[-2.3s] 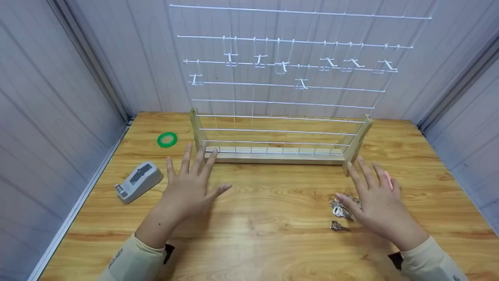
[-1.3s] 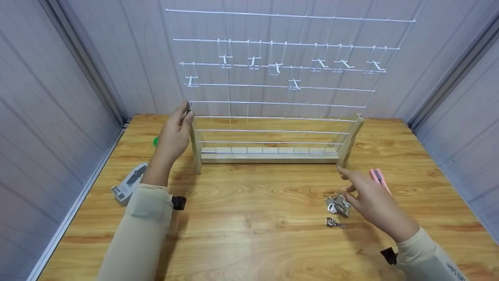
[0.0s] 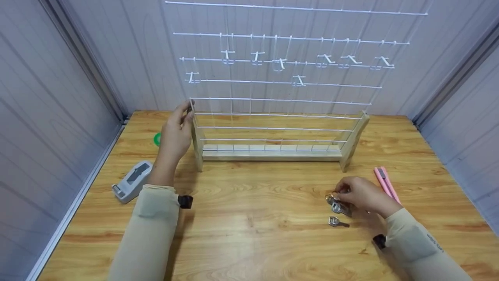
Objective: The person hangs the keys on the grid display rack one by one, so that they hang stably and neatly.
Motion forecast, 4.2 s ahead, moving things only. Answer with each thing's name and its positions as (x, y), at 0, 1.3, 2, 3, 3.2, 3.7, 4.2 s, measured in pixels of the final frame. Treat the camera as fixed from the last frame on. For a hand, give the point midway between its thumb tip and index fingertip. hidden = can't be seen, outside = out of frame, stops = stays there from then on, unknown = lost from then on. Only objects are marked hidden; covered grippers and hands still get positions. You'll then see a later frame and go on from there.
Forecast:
silver key on a ring: (331, 197) (323, 187) (294, 168) (210, 116) (201, 107) (191, 95) (190, 93)
right hand: (332, 194) (327, 183) (299, 158) (210, 100) (200, 92) (190, 81) (190, 79)

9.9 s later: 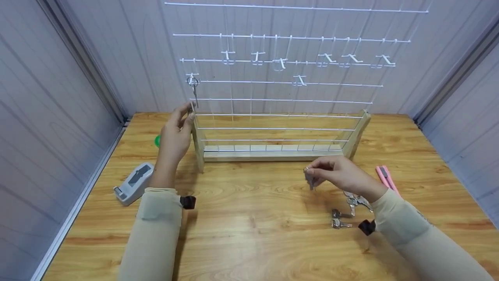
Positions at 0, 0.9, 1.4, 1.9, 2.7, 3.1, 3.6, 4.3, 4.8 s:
silver key on a ring: (310, 179) (256, 128) (234, 92) (226, 76) (225, 77) (226, 75) (227, 73) stops
right hand: (303, 172) (256, 121) (233, 84) (225, 68) (225, 67) (226, 65) (226, 64) (243, 76) (262, 117)

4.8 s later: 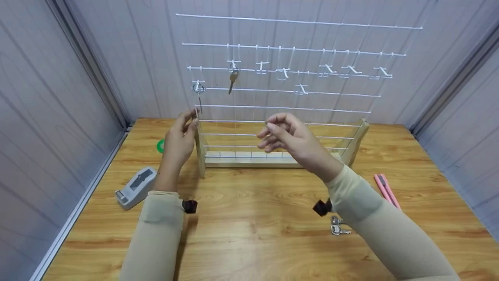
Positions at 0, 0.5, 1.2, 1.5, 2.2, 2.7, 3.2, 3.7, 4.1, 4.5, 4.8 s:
right hand: (265, 124) (290, 171) (325, 203) (330, 212) (330, 220) (329, 221) (328, 223) (328, 223) (330, 221) (326, 214) (320, 210)

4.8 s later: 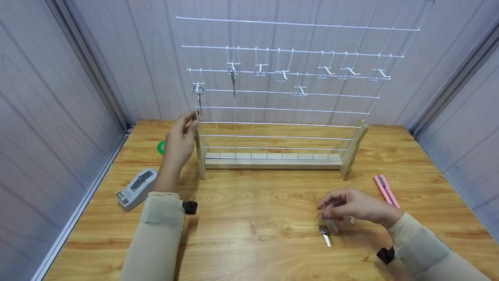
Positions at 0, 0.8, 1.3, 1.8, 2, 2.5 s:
silver key on a ring: (329, 220) (313, 209) (300, 186) (285, 161) (279, 148) (266, 107)
right hand: (320, 211) (306, 199) (297, 178) (285, 153) (280, 139) (267, 100)

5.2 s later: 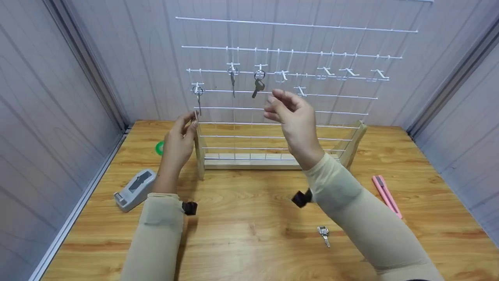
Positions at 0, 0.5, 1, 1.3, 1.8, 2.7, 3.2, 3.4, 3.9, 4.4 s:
silver key on a ring: (324, 234) (324, 234) (324, 234) (324, 234) (323, 236) (323, 232) (321, 232) (321, 233) (318, 230) (311, 223)
right hand: (267, 95) (299, 134) (310, 201) (315, 218) (315, 226) (318, 229) (318, 225) (317, 224) (315, 220) (311, 214)

